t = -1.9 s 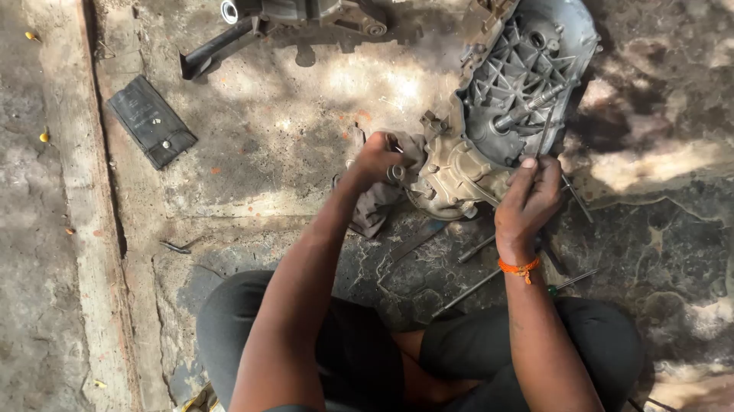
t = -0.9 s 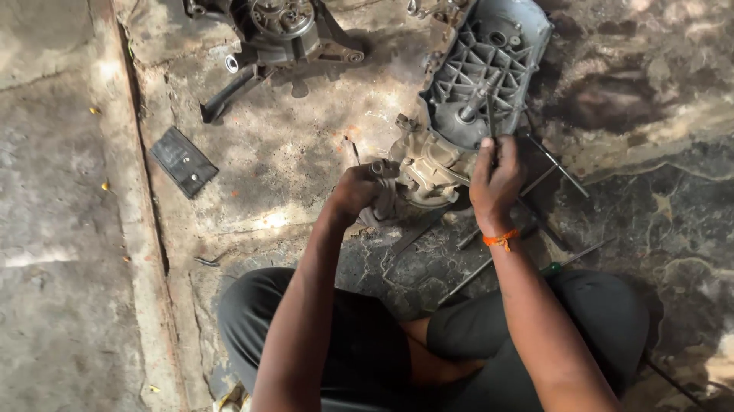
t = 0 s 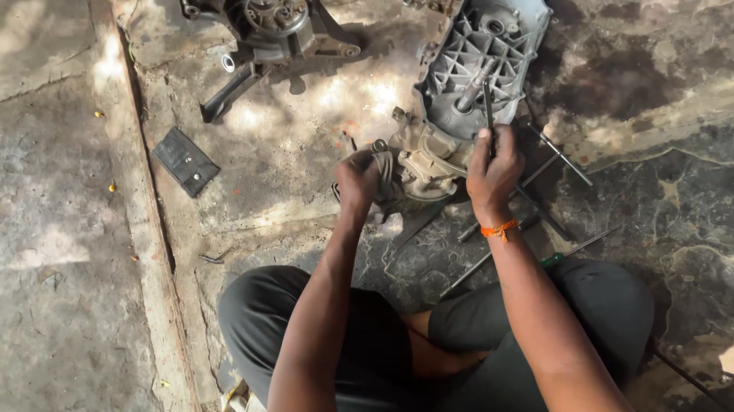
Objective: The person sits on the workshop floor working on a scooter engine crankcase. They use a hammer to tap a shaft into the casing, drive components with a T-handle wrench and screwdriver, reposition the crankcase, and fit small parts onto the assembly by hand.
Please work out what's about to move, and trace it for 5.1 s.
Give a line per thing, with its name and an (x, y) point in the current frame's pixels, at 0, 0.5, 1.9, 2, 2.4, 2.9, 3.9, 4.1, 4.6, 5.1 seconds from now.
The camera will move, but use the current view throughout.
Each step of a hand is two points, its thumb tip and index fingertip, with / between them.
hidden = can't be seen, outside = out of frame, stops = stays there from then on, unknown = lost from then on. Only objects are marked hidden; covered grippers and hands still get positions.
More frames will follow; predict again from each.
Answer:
grey cleaning rag: (383, 183) (380, 183) (388, 195) (390, 194) (384, 187) (367, 180) (376, 238) (385, 262) (380, 253) (358, 248)
large T-handle socket wrench: (482, 261) (482, 261) (482, 261) (482, 261) (482, 261) (482, 261) (502, 237) (493, 243) (496, 246) (500, 254)
long green-handled screwdriver: (490, 124) (490, 122) (496, 132) (496, 131) (497, 132) (504, 128) (620, 250) hidden hidden hidden
ribbed scooter crankcase: (467, 94) (475, 98) (482, 96) (481, 95) (471, 96) (472, 113) (488, 156) stops
left hand: (372, 159)/(371, 148) (374, 165)/(375, 151) (391, 184)/(393, 172) (390, 183)/(394, 175) (382, 180)/(384, 172) (379, 179)/(386, 174) (359, 210)/(365, 201) (374, 212)/(371, 214) (398, 216)/(364, 241) (392, 196)/(395, 199)
right hand: (484, 129)/(484, 132) (485, 130)/(484, 132) (477, 133)/(481, 139) (476, 133)/(481, 139) (475, 133)/(479, 138) (482, 137)/(484, 134) (538, 210)/(544, 199) (534, 209)/(534, 203) (535, 219)/(532, 212) (527, 223)/(537, 213)

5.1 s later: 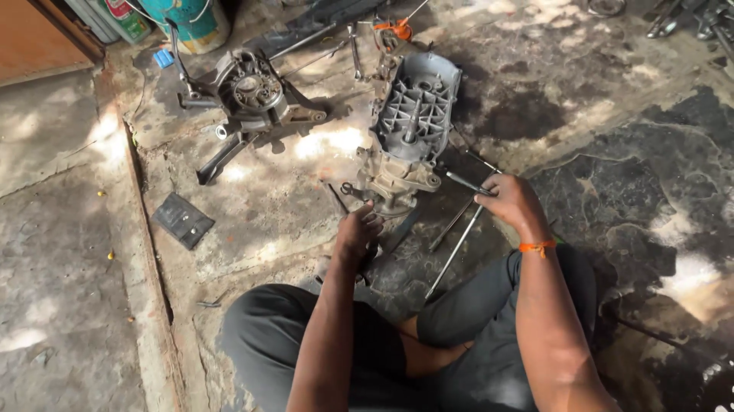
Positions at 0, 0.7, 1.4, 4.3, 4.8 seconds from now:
large T-handle socket wrench: (464, 232) (468, 212) (406, 133) (371, 161) (378, 170)
ribbed scooter crankcase: (409, 132) (397, 133) (396, 136) (392, 179) (392, 179)
left hand: (369, 204)/(373, 209) (391, 195)/(394, 198) (388, 181)/(390, 167) unknown
right hand: (476, 199)/(483, 191) (499, 185)/(511, 169) (403, 83)/(406, 57) (388, 108)/(378, 108) (384, 114)/(373, 114)

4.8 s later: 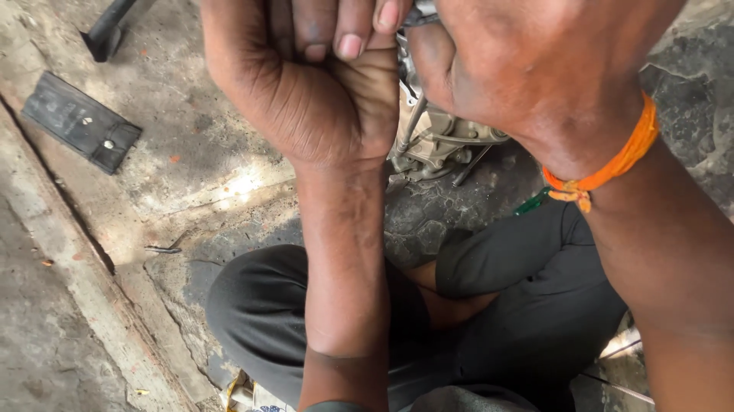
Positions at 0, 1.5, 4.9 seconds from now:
left hand: outside/(277, 48) outside (438, 94)/(412, 39)
right hand: (484, 8)/(458, 5) outside (390, 82)/(402, 7)

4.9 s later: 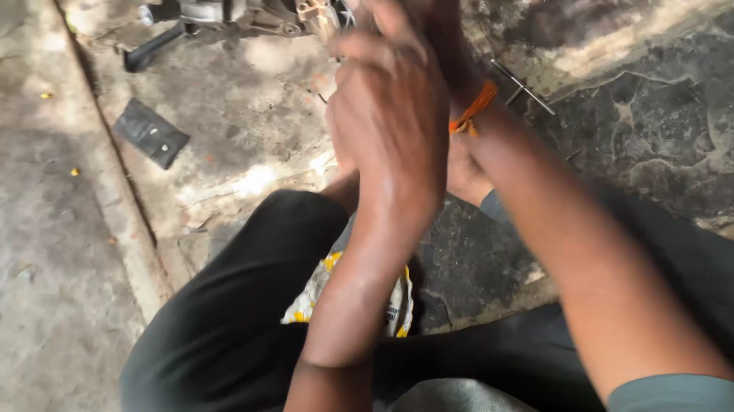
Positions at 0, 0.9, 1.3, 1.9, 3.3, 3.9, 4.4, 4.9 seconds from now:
large T-handle socket wrench: hidden (384, 112) (388, 97) (399, 61) (416, 47) (407, 58) (404, 51) (403, 51)
ribbed scooter crankcase: (403, 71) (403, 71) (403, 71) (403, 71) (397, 43) (401, 50) (397, 44) (393, 39)
left hand: (375, 45)/(344, 3) (388, 60)/(375, 43) (379, 28)/(359, 2) (375, 94)/(382, 74) (415, 118)/(392, 119) (413, 112)/(398, 101) (413, 100)/(394, 92) (407, 108)/(392, 99)
right hand: (361, 55)/outside (400, 58)/(396, 39) unknown

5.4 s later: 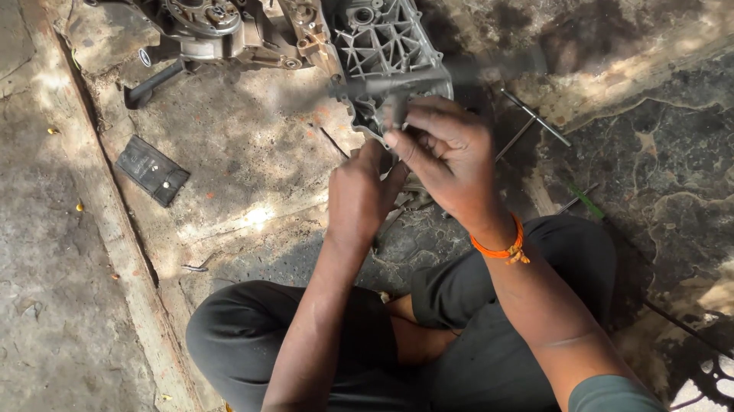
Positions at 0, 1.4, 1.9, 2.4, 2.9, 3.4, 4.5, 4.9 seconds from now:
large T-handle socket wrench: (392, 126) (412, 127) (409, 127) (403, 121) (402, 125) (399, 122) (408, 126) (411, 118)
left hand: (407, 164)/(390, 150) (406, 166)/(393, 166) (407, 167)/(392, 162) (403, 161)/(395, 162) (401, 165)/(390, 147) (409, 169)/(391, 113) (398, 187)/(382, 183) (401, 187)/(385, 182)
right hand: (394, 138)/(390, 111) (396, 140)/(410, 98) (400, 126)/(407, 94) (395, 131)/(394, 103) (392, 138)/(391, 108) (389, 139)/(387, 110) (386, 138)/(387, 102) (404, 120)/(401, 92)

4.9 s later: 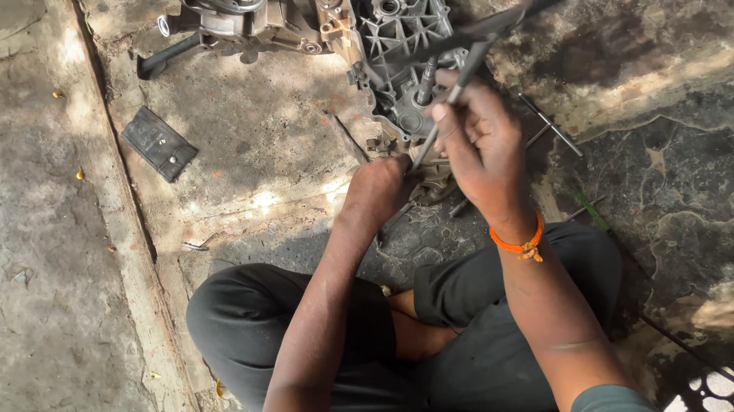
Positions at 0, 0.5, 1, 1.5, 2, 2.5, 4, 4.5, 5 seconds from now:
grey cleaning rag: hidden hidden (361, 228) (361, 228) (346, 224) (333, 198) (345, 202) stops
large T-handle socket wrench: (445, 110) (569, 114) (536, 162) (525, 170) stops
small metal bolt: hidden hidden (397, 149) (355, 155) (319, 173) (322, 187) (347, 176) stops
left hand: (419, 182)/(402, 175) (411, 164)/(402, 164) (393, 154)/(396, 139) (357, 165)/(350, 152) (322, 175)/(314, 168) (329, 190)/(315, 191) (344, 167)/(340, 170) (343, 167)/(341, 164) (344, 166)/(343, 164)
right hand: (439, 111)/(438, 82) (655, 68)/(644, 55) (536, 137)/(536, 145) (493, 124)/(488, 118) (356, 212)/(358, 207) (336, 196)/(333, 187) (343, 188)/(354, 181) (340, 186)/(351, 182) (341, 186)/(361, 182)

